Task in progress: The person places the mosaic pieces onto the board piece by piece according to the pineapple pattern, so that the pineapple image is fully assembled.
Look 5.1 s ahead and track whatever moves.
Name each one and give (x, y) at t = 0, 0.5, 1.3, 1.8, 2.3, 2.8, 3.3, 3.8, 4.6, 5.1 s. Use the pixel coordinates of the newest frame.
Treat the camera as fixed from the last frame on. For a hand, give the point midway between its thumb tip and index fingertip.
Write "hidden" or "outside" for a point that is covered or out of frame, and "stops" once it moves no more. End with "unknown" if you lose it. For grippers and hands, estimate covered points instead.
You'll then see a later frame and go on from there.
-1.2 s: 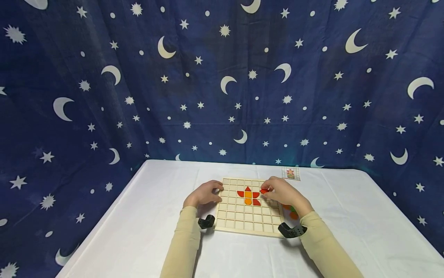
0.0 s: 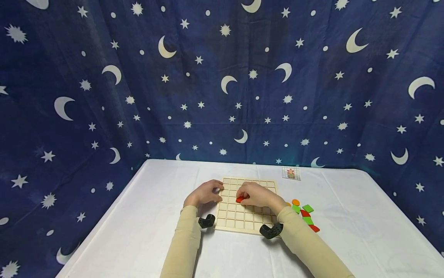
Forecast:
green square tile: (308, 208) (308, 208) (308, 208) (308, 208) (308, 208) (308, 209) (308, 208) (306, 204) (304, 205) (264, 203)
right hand: (241, 202) (242, 202) (279, 191) (299, 202) (311, 212) (313, 214) (310, 212) (307, 208) (305, 208) (265, 206)

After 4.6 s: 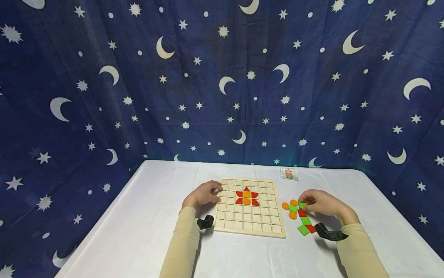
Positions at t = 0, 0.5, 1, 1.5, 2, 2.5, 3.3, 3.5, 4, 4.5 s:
green square tile: (302, 205) (263, 204) (247, 208) stops
orange round tile: (285, 205) (285, 205) (285, 205) (285, 205) (285, 205) (285, 205) (285, 205) (285, 206) (284, 203) (266, 199)
right hand: (304, 208) (264, 206) (247, 211) (249, 210) (281, 198) (291, 202) (286, 208) (286, 208) (284, 205) (268, 201)

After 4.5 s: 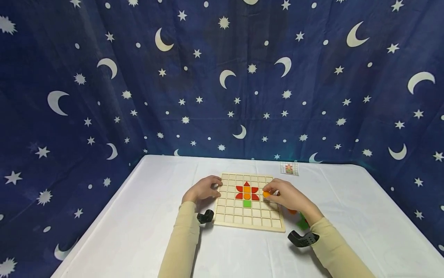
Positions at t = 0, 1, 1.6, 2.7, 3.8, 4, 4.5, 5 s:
orange round tile: (266, 195) (239, 202) stops
orange round tile: (294, 198) (294, 198) hidden (293, 197) (294, 195) (284, 193) (268, 198) (256, 204)
right hand: (268, 196) (239, 205) (265, 195) (296, 200) (295, 198) (286, 195) (269, 201) (258, 206)

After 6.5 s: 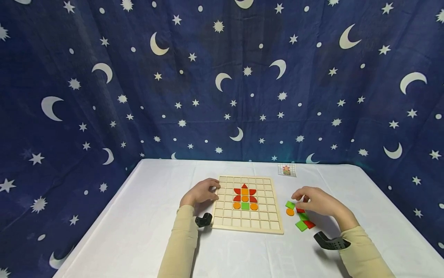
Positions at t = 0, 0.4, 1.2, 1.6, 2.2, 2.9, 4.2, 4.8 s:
orange round tile: (290, 212) (290, 212) (290, 212) (290, 212) (289, 214) (274, 207) (246, 214) (244, 218)
right hand: (297, 206) (295, 211) (294, 209) (294, 210) (290, 218) (275, 210) (247, 217) (266, 213)

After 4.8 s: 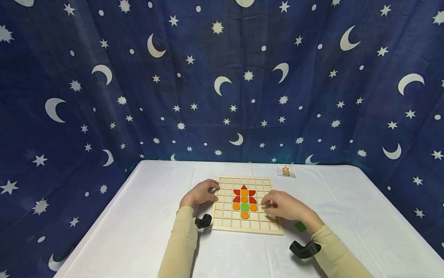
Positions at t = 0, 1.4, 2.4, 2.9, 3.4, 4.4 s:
green square tile: hidden (287, 207) (252, 211) (237, 215) stops
right hand: (266, 210) (289, 210) (253, 214) (238, 217) (239, 216) (302, 210)

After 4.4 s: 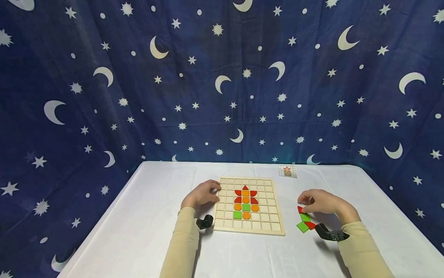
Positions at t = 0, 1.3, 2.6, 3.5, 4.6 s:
green square tile: (305, 218) (302, 203) (260, 211) (255, 216) (256, 216)
red quarter-circle tile: (301, 209) (296, 197) stops
right hand: (304, 210) (304, 206) (261, 213) (257, 218) (305, 231)

